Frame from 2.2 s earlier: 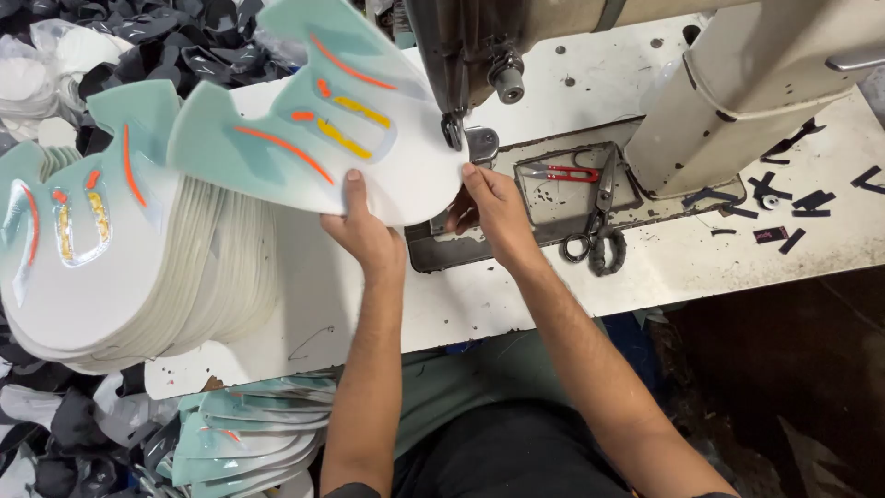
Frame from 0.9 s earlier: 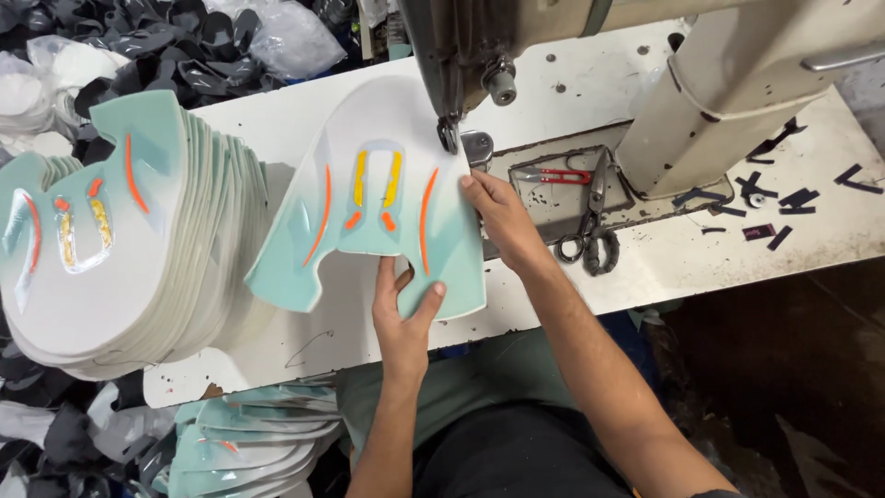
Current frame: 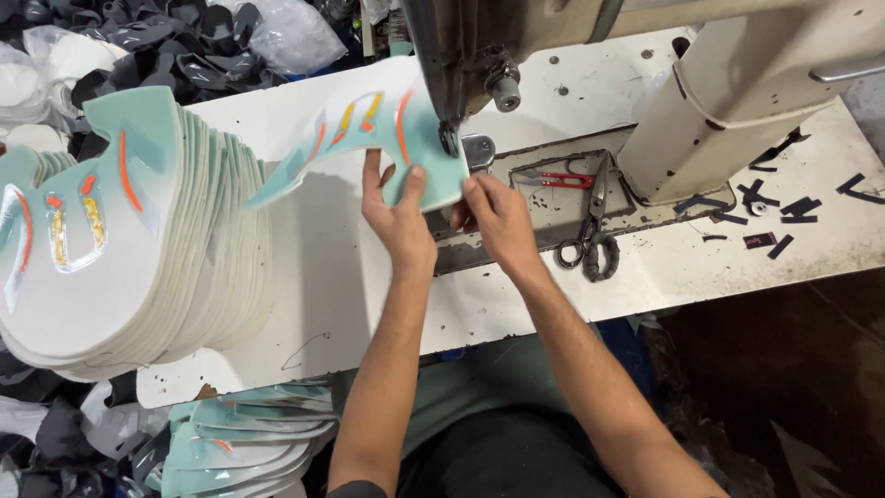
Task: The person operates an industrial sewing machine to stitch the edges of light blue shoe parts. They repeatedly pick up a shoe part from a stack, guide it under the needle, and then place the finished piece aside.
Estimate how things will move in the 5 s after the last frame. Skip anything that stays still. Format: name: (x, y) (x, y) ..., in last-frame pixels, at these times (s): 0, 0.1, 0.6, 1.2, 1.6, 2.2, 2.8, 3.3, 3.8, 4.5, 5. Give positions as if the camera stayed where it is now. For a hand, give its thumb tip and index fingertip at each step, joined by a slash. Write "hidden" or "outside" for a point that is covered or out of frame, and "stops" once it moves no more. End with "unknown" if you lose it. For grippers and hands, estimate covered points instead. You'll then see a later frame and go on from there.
mint and white shoe upper: (359, 122) (357, 111) (380, 102) (417, 130) (399, 140) stops
mint and white shoe upper: (77, 230) (77, 230) (77, 230) (77, 230) (105, 236) (103, 226) (105, 221) (106, 240) (412, 345) (382, 300) (387, 287)
metal sewing machine lever: (846, 72) (846, 72) (803, 96) hidden hidden hidden hidden hidden hidden (827, 68) (764, 125)
left hand: (420, 171)/(382, 146) (417, 154)/(379, 127) (408, 132)/(375, 109) (392, 152)/(377, 134) (106, 268)/(35, 315) (109, 255)/(39, 302) (111, 260)/(24, 290) (90, 301)/outside (401, 417)/(383, 367) (367, 366)/(361, 330) (376, 348)/(367, 323)
right hand: (467, 181)/(459, 204) (474, 166)/(464, 194) (736, 115)/(793, 81) (729, 148)/(780, 128) (590, 290)/(575, 287) (494, 351)/(474, 345) (459, 363)/(440, 358) (444, 371)/(424, 368) (475, 217)/(462, 243) (448, 178)/(449, 203) (738, 134)/(774, 118)

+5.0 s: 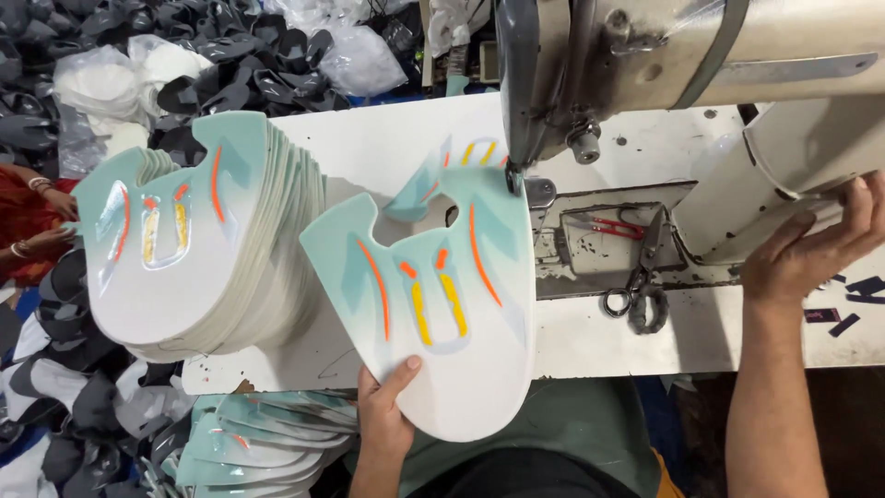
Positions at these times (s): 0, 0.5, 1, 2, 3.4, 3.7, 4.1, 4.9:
mint and white shoe upper: (459, 156) (470, 146) (471, 110) hidden (476, 99) stops
mint and white shoe upper: (436, 302) (450, 307) (445, 304) (437, 211) (419, 236) (441, 238) (450, 213) (466, 177)
metal sewing machine lever: (846, 191) outside stops
left hand: (414, 361)/(406, 334) (430, 367)/(416, 334) (408, 352)/(403, 330) (404, 245)/(387, 220) (428, 303)/(431, 281) (464, 361)/(438, 310) (480, 315)/(452, 274) (474, 219)/(455, 196)
right hand: (813, 197)/(857, 186) (556, 170)/(557, 148) (524, 177)/(526, 160) (522, 211)/(502, 230) (500, 225)/(485, 224) (516, 217)/(501, 215) (520, 218)/(504, 218) (518, 222)/(508, 240)

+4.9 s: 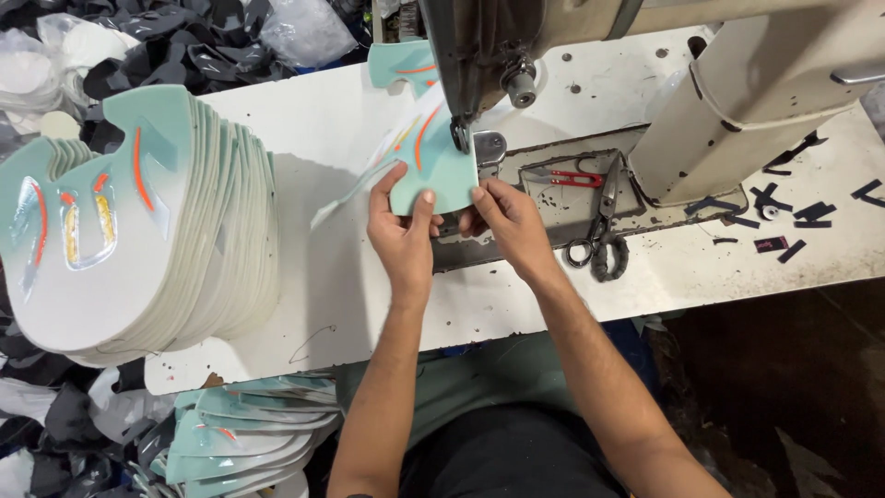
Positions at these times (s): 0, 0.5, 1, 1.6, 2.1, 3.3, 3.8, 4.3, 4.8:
mint and white shoe upper: (408, 144) (403, 112) (408, 118) (408, 118) (408, 118) (408, 118) (408, 118) (425, 90) (404, 70)
mint and white shoe upper: (88, 225) (88, 225) (88, 225) (87, 225) (416, 338) (411, 281) (410, 306) (418, 295) (418, 277)
metal sewing machine lever: (859, 76) (862, 69) (845, 83) (845, 83) hidden outside (880, 63) (883, 70) (883, 70)
left hand: (429, 189)/(408, 166) (424, 141)/(400, 121) (227, 215)/(159, 185) (111, 266)/outside (401, 402)/(385, 362) (396, 343)/(381, 306) (403, 349)/(392, 315) (411, 365)/(400, 331) (408, 317)/(397, 310)
right hand: (476, 188)/(467, 208) (815, 95)/outside (728, 192)/(721, 172) (493, 336)/(475, 330) (478, 219)/(465, 230) (789, 104)/(850, 68) (763, 115)/(792, 78) (473, 133)/(476, 127) (591, 164)/(553, 188)

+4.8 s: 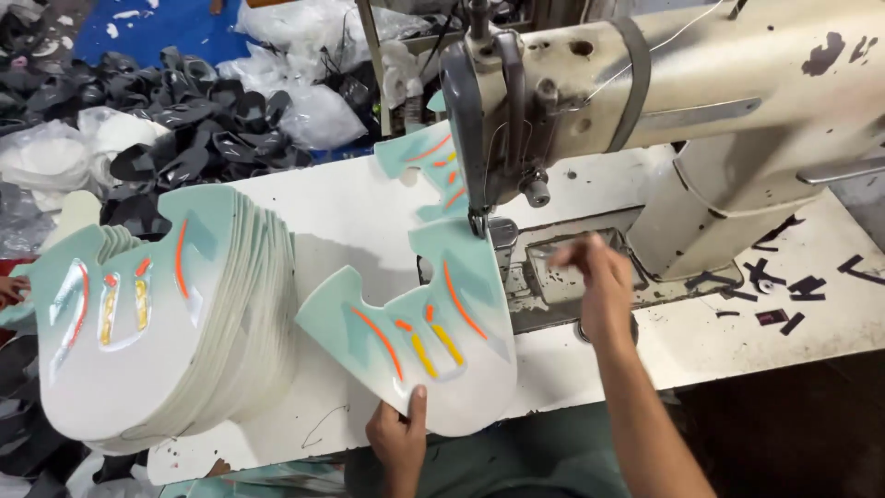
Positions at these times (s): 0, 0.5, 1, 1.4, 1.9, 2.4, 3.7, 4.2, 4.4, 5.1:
mint and white shoe upper: (431, 346) (432, 345) (433, 346) (433, 347) (430, 344) (416, 366) (399, 273) (382, 225) (375, 226) (359, 270)
left hand: (422, 387)/(410, 380) (421, 388)/(409, 382) (424, 388)/(411, 386) (424, 389)/(409, 387) (421, 387)/(406, 384) (404, 415)/(381, 378) (380, 317)/(361, 295) (373, 265)/(350, 248) (374, 268)/(354, 255) (427, 310)/(427, 311)
right hand: (590, 239)/(556, 260) outside (484, 238)/(449, 252) (509, 252)/(486, 252) (602, 434)/(552, 383) (501, 327)/(507, 297) (484, 293)/(470, 309) (477, 260)/(462, 284) (477, 255)/(465, 281) (461, 274)/(449, 285)

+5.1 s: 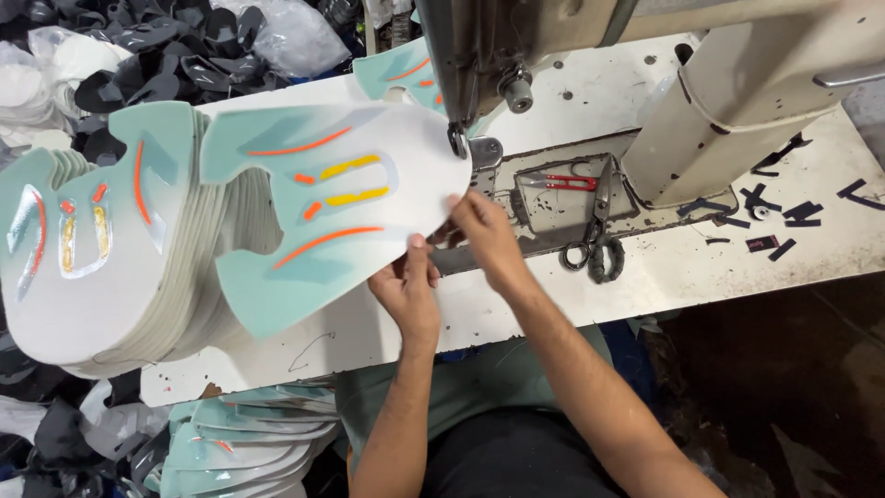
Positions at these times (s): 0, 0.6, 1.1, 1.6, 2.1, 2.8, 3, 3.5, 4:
mint and white shoe upper: (340, 187) (394, 228) (395, 194) (385, 167) (396, 143) (399, 133) stops
mint and white shoe upper: (84, 235) (84, 235) (84, 235) (84, 235) (84, 235) (84, 235) (84, 235) (59, 227) (422, 331)
left hand: (415, 236)/(416, 237) (416, 354)/(409, 302) (455, 298)/(434, 266) (447, 241)/(427, 219) (438, 178)/(416, 158) (403, 191)/(406, 180) (244, 239)/(198, 211) (85, 301)/outside (423, 407)/(413, 364)
right hand: (452, 200)/(440, 213) (473, 186)/(460, 191) (476, 185)/(463, 190) (472, 190)/(470, 208) (475, 186)/(474, 199) (772, 126)/(825, 85) (668, 242)/(662, 226) (525, 290)/(509, 288) (483, 209)/(471, 221)

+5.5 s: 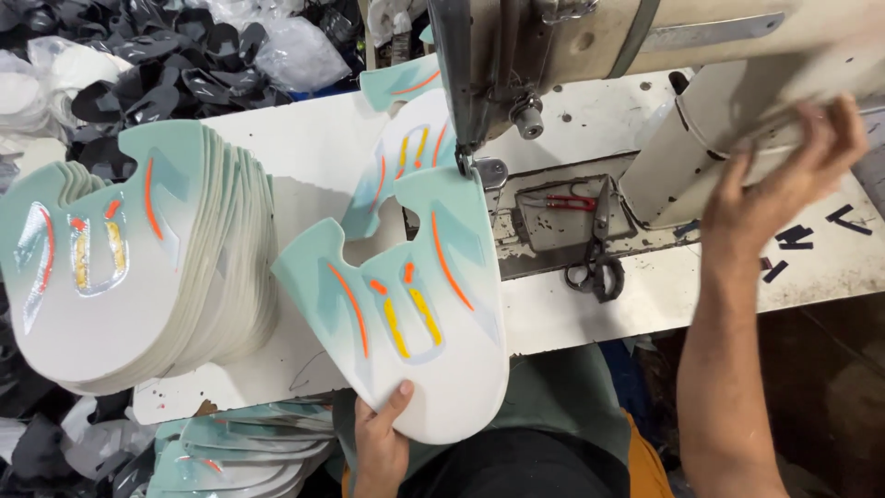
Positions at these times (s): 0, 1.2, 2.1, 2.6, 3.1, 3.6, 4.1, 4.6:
mint and white shoe upper: (408, 315) (389, 290) (378, 197) (363, 169) (339, 185) (355, 234) (386, 253) (391, 229)
left hand: (406, 385)/(399, 355) (383, 351)/(377, 327) (366, 247)/(355, 228) (366, 215)/(353, 196) (381, 230)/(375, 216) (362, 309)/(368, 294) (413, 367)/(389, 323) (457, 326)/(428, 294)
right hand: (742, 147)/(773, 111) (489, 260)/(474, 265) (451, 266)/(445, 277) (451, 402)/(451, 392) (443, 299)/(427, 298) (438, 222)/(426, 240) (458, 215)/(446, 230) (466, 206)/(451, 216)

